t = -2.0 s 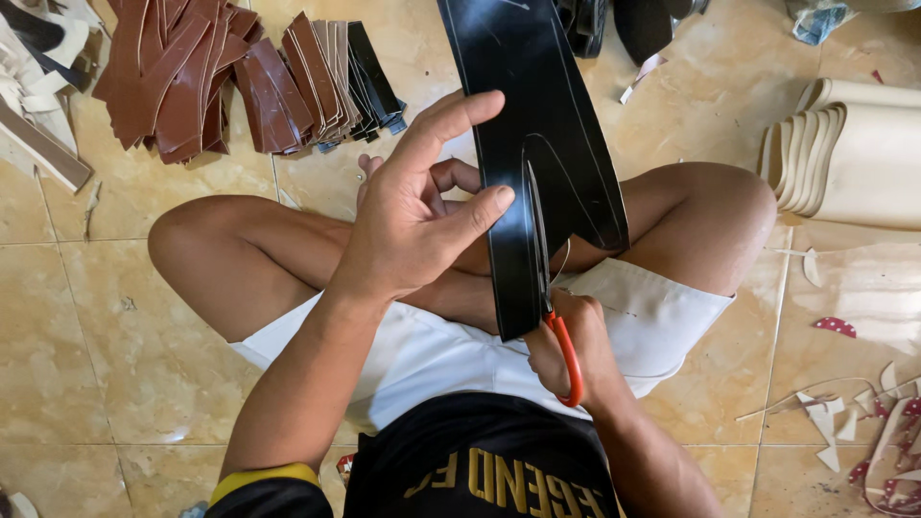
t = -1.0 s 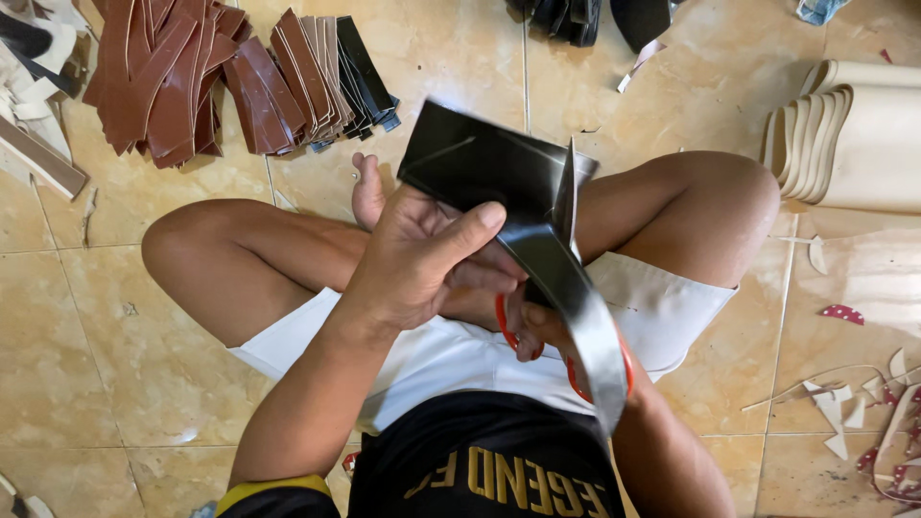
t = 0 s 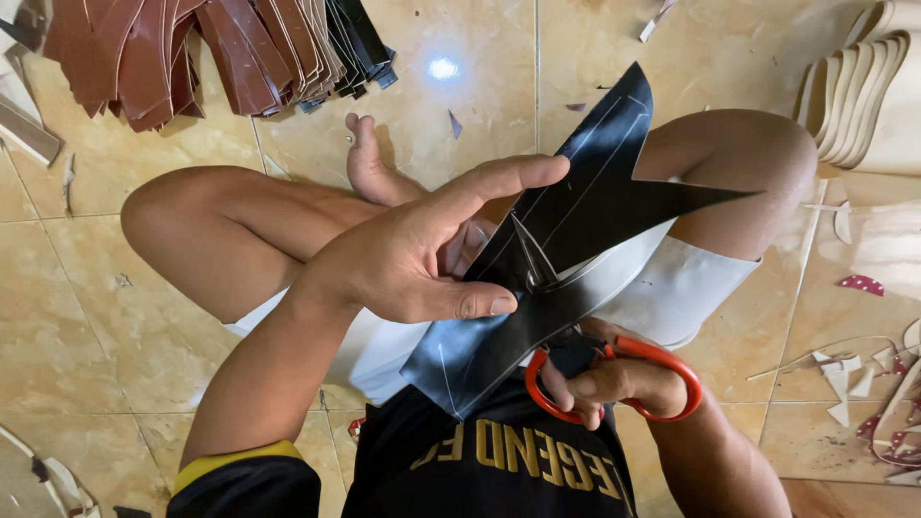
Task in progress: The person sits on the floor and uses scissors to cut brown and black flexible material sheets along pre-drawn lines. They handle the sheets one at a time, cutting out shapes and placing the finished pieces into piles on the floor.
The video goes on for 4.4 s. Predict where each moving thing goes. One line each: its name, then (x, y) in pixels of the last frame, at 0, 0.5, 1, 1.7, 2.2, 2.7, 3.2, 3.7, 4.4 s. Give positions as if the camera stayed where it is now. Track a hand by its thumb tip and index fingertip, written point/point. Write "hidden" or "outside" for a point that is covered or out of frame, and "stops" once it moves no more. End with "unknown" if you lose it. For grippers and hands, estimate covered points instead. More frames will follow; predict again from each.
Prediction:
red-handled scissors: (564, 338) (570, 344) (571, 337) (579, 255) (568, 264) (588, 287) (622, 275) (568, 289) (563, 277)
black Y-shaped leather piece: (497, 324) (515, 323) (525, 318) (558, 314) (554, 331) (465, 335) (471, 271) (501, 140) (471, 55)
left hand: (507, 305)/(542, 168) (521, 314)/(513, 166) (531, 307)/(494, 167) (532, 261)/(526, 178) (529, 247)/(523, 169) (490, 268)/(523, 215) (472, 244)/(482, 183) (492, 192)/(494, 139) (519, 207)/(498, 101)
right hand: (591, 394)/(573, 399) (580, 398)/(563, 394) (555, 384)/(548, 392) (550, 288)/(536, 280) (539, 295)/(531, 278) (571, 320)/(566, 298) (604, 294)/(614, 313) (551, 306)/(552, 300) (536, 293)/(553, 311)

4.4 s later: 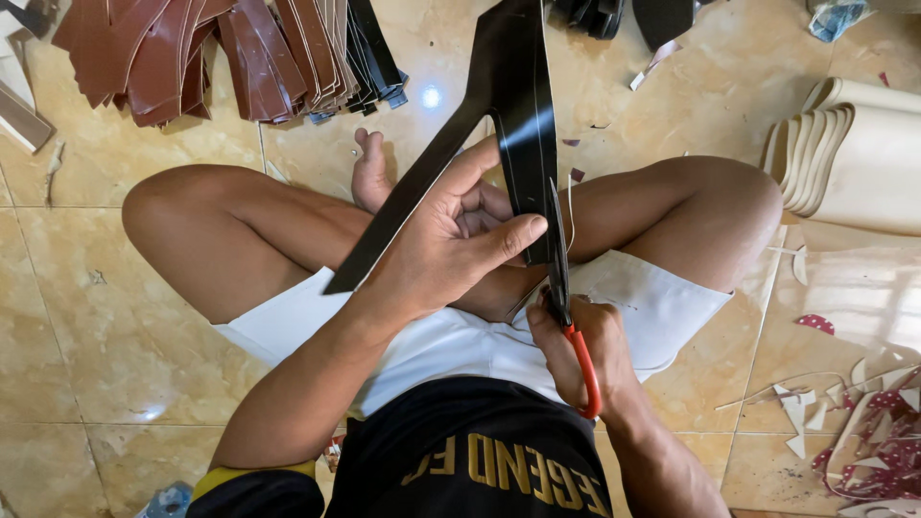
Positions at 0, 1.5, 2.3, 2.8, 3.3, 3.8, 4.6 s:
red-handled scissors: (560, 299) (568, 288) (580, 305) (579, 313) (654, 273) (663, 291) (555, 295)
black Y-shaped leather piece: (507, 86) (507, 151) (522, 210) (513, 264) (433, 126) (222, 8) (486, 116)
left hand: (536, 227)/(523, 130) (545, 247)/(544, 170) (525, 263)/(541, 216) (528, 302)/(553, 262) (423, 151)/(336, 44) (101, 15)/outside (485, 177)/(452, 88)
right hand: (534, 313)/(547, 332) (539, 305)/(544, 298) (549, 316)/(549, 302) (555, 321)/(580, 341) (623, 281)/(613, 312) (634, 294)/(618, 311) (531, 309)/(537, 306)

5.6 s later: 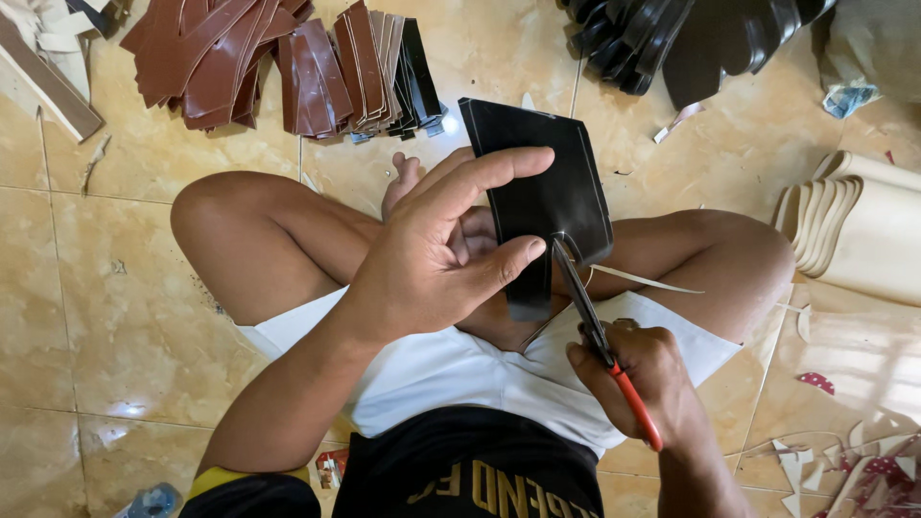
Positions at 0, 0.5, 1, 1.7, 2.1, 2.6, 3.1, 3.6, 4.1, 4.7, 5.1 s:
red-handled scissors: (599, 342) (610, 333) (627, 321) (737, 373) (733, 376) (738, 383) (740, 389) (742, 390) (742, 388) (744, 389) (725, 392)
black Y-shaped leather piece: (541, 184) (433, 115) (187, 38) stops
cream arrowhead-shaped offcut: (527, 104) (527, 104) (527, 104) (527, 104) (564, 156) (611, 176) (659, 197) (659, 197) (659, 197) (637, 213) hidden
thin cream trimming strip: (645, 281) (645, 281) (645, 281) (592, 174) (570, 128) (623, 163) (683, 203) (683, 203) (683, 203) (676, 204) hidden
small black triangular scrap: (474, 235) (474, 235) (474, 235) (474, 235) (474, 235) (474, 235) (474, 235) (545, 232) (615, 229) hidden hidden
left hand: (536, 251)/(540, 163) (406, 156)/(389, 101) (408, 175)/(393, 130) (496, 232)/(527, 180) (529, 204)/(545, 158) (675, 173)/(699, 151) (546, 221)/(577, 210) (493, 237)/(494, 233) (611, 222)/(630, 217) (615, 212)/(638, 209) outside
right hand: (574, 353)/(603, 368) (587, 343)/(602, 347) (606, 331)/(617, 326) (710, 361)/(691, 375) (710, 364)/(691, 379) (715, 374)/(692, 394) (717, 377)/(695, 387) (720, 377)/(694, 388) (723, 377)/(697, 387) (722, 373)/(694, 385) (722, 370)/(693, 378)

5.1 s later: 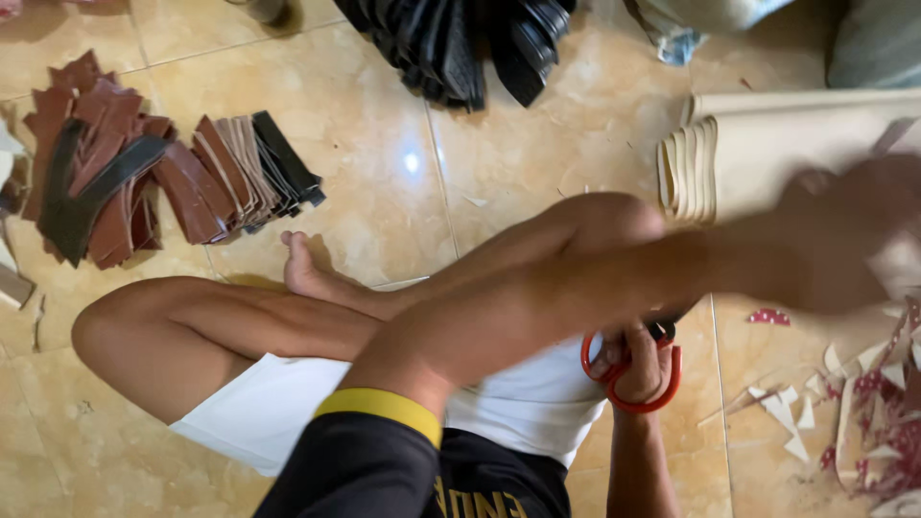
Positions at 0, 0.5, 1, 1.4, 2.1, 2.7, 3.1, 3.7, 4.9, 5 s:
red-handled scissors: (651, 338) (665, 320) (665, 310) (665, 302) (672, 296) (707, 250) (688, 267) (720, 216) (826, 462) (840, 492)
black leather sheet with traced outlines: hidden hidden hidden hidden hidden outside outside (566, 226) (673, 412) (682, 441)
left hand: (757, 130)/(761, 108) outside outside outside outside outside unknown
right hand: (640, 319)/(618, 336) (645, 314)/(623, 333) (652, 308)/(640, 311) (644, 285)/(629, 295) (656, 268)/(649, 270) (654, 232)/(637, 232) (705, 199)/(673, 192) (669, 237)/(659, 214) (720, 370)/(720, 360) (729, 396)/(728, 388)

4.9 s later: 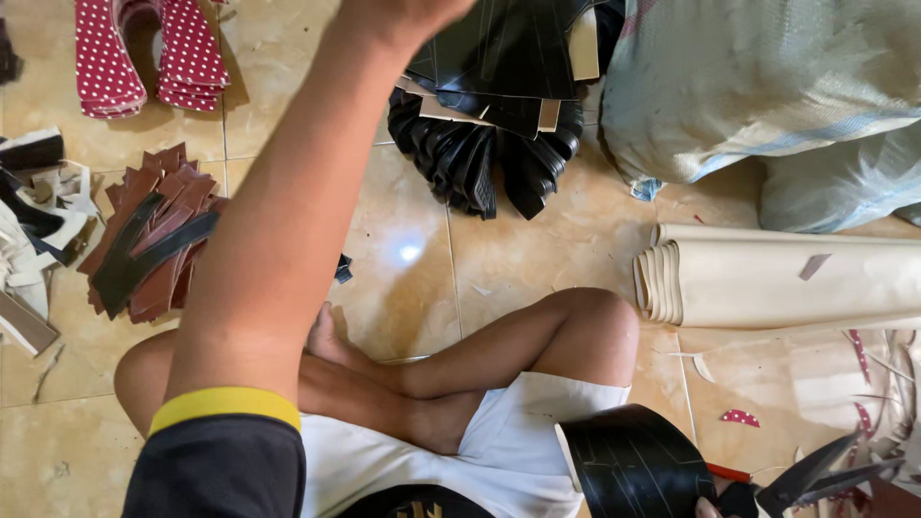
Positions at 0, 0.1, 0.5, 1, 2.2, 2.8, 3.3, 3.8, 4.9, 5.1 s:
red-handled scissors: (770, 498) outside (788, 457) (713, 382) (555, 383) (501, 402) (508, 419) (516, 392) (512, 389) (514, 381)
black leather sheet with traced outlines: (636, 463) (644, 491) (616, 430) (537, 352) (437, 286) (413, 281) (416, 282) (434, 295) (431, 302) (435, 307)
right hand: (670, 413)/(670, 405) (679, 435)/(677, 428) (703, 484)/(703, 457) (666, 377)/(691, 374) (524, 391)/(518, 390) (479, 422)/(489, 415) (485, 424)/(496, 452) (488, 398)/(490, 393) (480, 404)/(495, 407) (485, 391)/(497, 392)

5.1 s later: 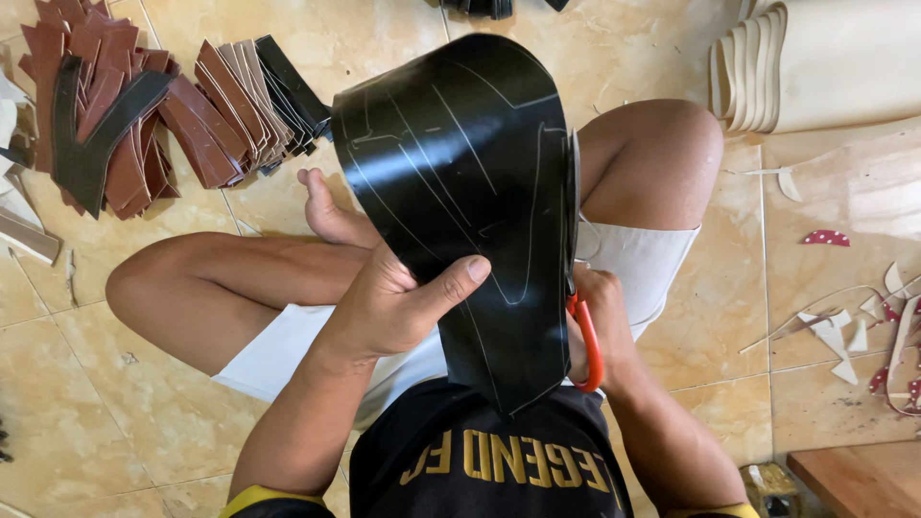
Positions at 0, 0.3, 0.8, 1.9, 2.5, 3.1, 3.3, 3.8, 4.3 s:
red-handled scissors: (573, 285) (572, 292) (585, 312) (595, 344) (604, 341) (601, 329) (595, 320) (601, 333) (595, 315)
black leather sheet with traced outlines: (468, 201) (476, 208) (470, 249) (638, 218) (608, 209) (600, 190) (606, 185) (597, 190) (609, 202)
left hand: (478, 269)/(491, 216) (478, 276)/(492, 228) (413, 314)/(427, 297) (582, 241)/(576, 204) (561, 248)/(559, 199) (569, 262)/(563, 190) (574, 275)/(569, 200) (562, 246)/(542, 164) (575, 256)/(558, 174)
right hand: (537, 301)/(551, 296) (551, 294)/(562, 307) (574, 346)/(573, 331) (580, 355)/(557, 380) (595, 362)/(601, 386) (583, 348)/(595, 361) (579, 334)/(589, 341) (582, 341)/(601, 361) (581, 340)/(587, 337)

